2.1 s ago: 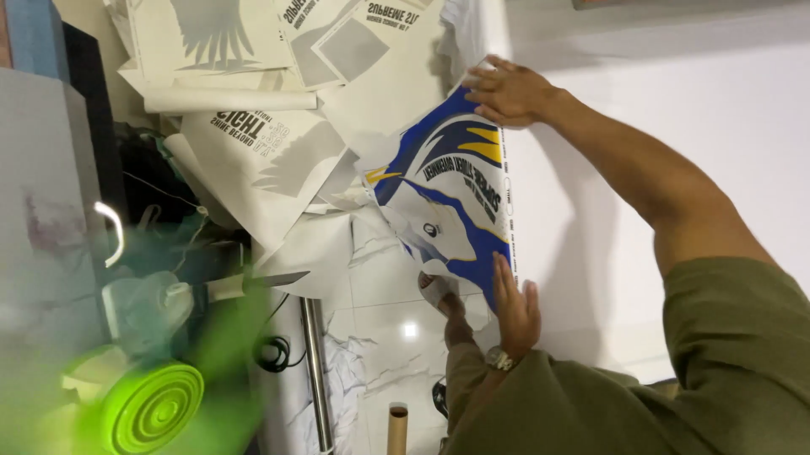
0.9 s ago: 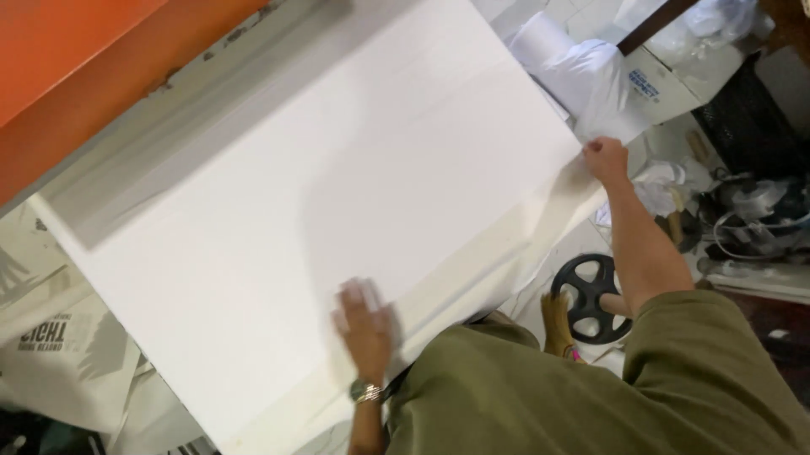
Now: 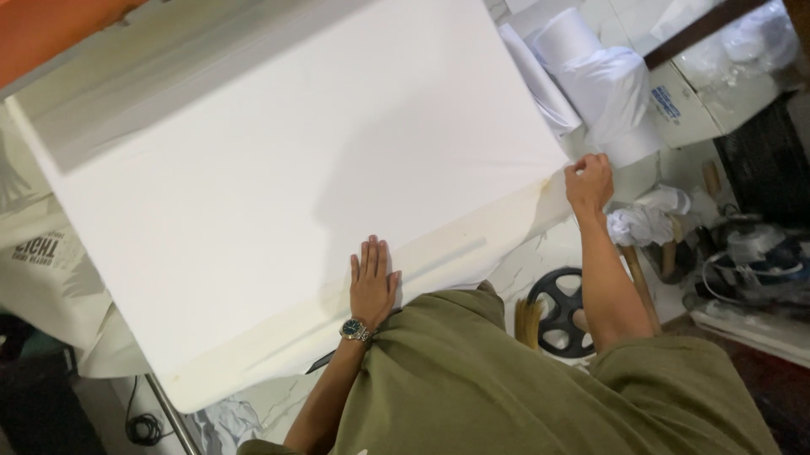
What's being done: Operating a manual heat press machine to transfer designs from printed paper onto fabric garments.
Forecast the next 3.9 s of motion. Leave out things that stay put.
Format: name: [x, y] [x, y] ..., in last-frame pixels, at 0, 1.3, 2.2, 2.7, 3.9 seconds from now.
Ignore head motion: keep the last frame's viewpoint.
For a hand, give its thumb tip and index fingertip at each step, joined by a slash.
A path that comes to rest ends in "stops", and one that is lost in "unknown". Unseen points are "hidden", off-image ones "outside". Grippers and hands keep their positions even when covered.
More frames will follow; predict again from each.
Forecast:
long white fabric with blue eagle print: [310, 177] [249, 179] stops
left hand: [398, 271]/[384, 241] [236, 318]/[211, 308] outside outside outside
right hand: [573, 170]/[576, 170] [387, 208]/[386, 207] [207, 435]/[210, 431] outside outside

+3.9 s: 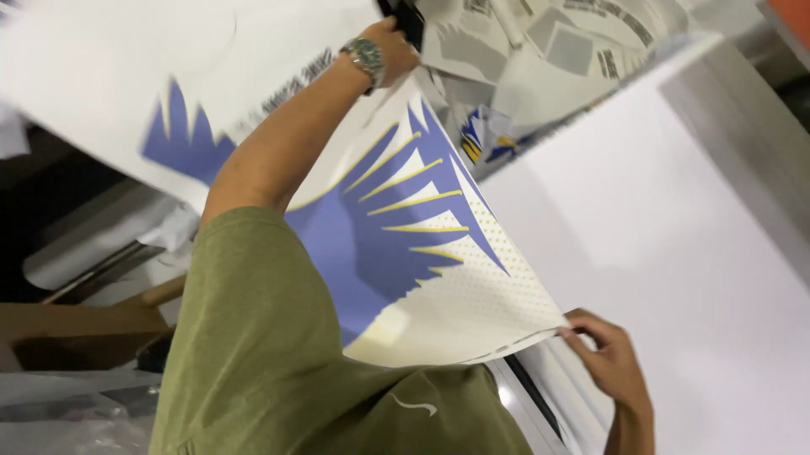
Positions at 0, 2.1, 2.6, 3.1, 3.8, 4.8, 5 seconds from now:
transfer paper with blue wing design: [323, 202] hidden [627, 327] [691, 348] [702, 370] [691, 321] [687, 297]

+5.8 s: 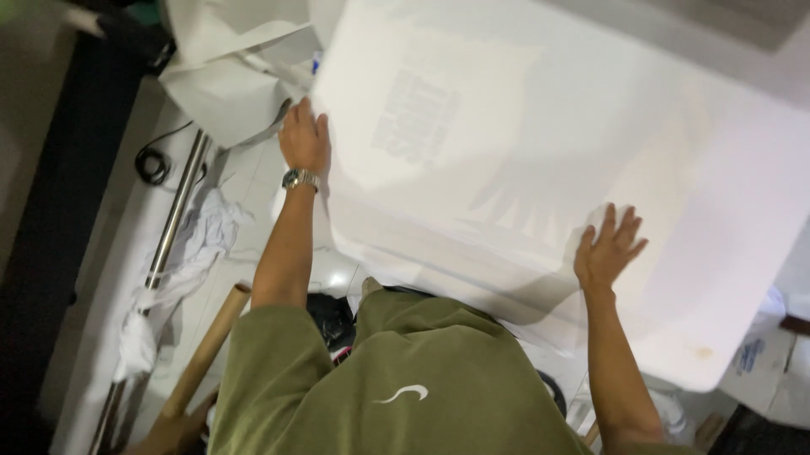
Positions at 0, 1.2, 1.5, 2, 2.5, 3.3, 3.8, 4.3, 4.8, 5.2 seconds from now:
transfer paper with blue wing design: [494, 133] [522, 154] [507, 161] [513, 174] [513, 171] [505, 185] [481, 190] [487, 200] [495, 202] [508, 203]
left hand: [324, 113]/[300, 97] [331, 116]/[307, 98] [332, 123]/[307, 101] [334, 127]/[309, 104] [333, 130]/[307, 107] [332, 170]/[299, 148] [406, 234]/[406, 205] stops
right hand: [591, 226]/[612, 202] [610, 231]/[630, 211] [607, 253]/[633, 234] [609, 277]/[642, 267] [609, 288]/[641, 277] [585, 289]/[605, 273] [557, 288]/[570, 262] stops

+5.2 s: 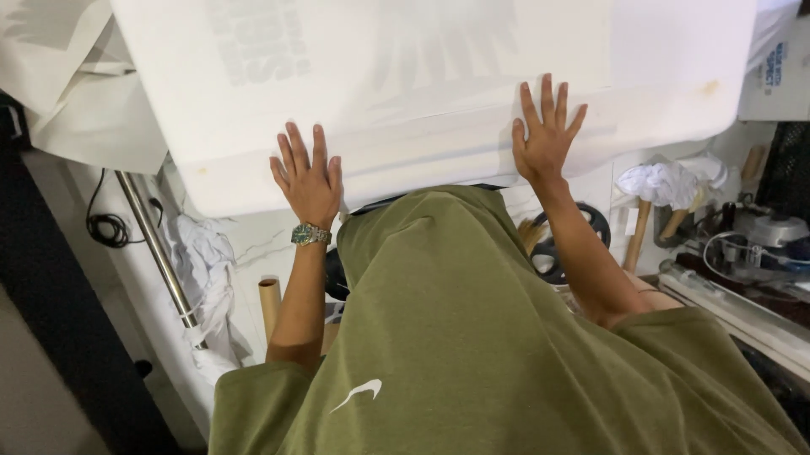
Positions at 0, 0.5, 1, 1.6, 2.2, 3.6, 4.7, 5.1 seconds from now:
transfer paper with blue wing design: [373, 51] [362, 33] outside outside outside hidden hidden hidden
white sliding press tray with black handle: [443, 88] [443, 88] [443, 88] [443, 88] outside outside outside outside
left hand: [338, 156]/[320, 125] [327, 149]/[318, 127] [187, 110]/[156, 100] [149, 45]/[112, 33] unknown
right hand: [518, 118]/[521, 83] [578, 98]/[587, 82] [590, 87]/[599, 74] [523, 77]/[518, 77] [441, 78]/[435, 56] outside outside outside

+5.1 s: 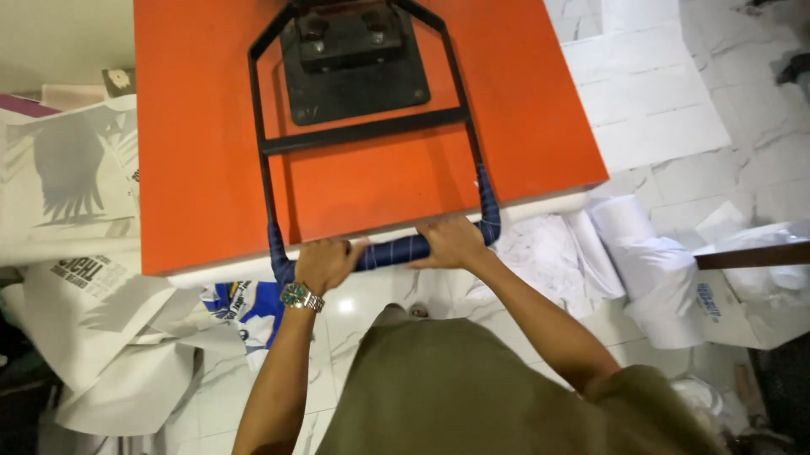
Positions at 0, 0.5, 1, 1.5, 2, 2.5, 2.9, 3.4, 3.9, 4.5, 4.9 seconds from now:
orange heat press top with blue-wrapped lever: [367, 126] [374, 138] [375, 177] [371, 171] [371, 178] [372, 174] [371, 160] [370, 140] [366, 151] stops
left hand: [370, 245]/[349, 258] [363, 247]/[346, 263] [358, 243]/[347, 259] [360, 246]/[344, 260] [360, 248]/[344, 263] [360, 249]/[344, 260] [356, 249]/[343, 261] [359, 245]/[346, 255] [357, 245]/[345, 256] [340, 251]/[320, 263] [340, 250]/[322, 260]

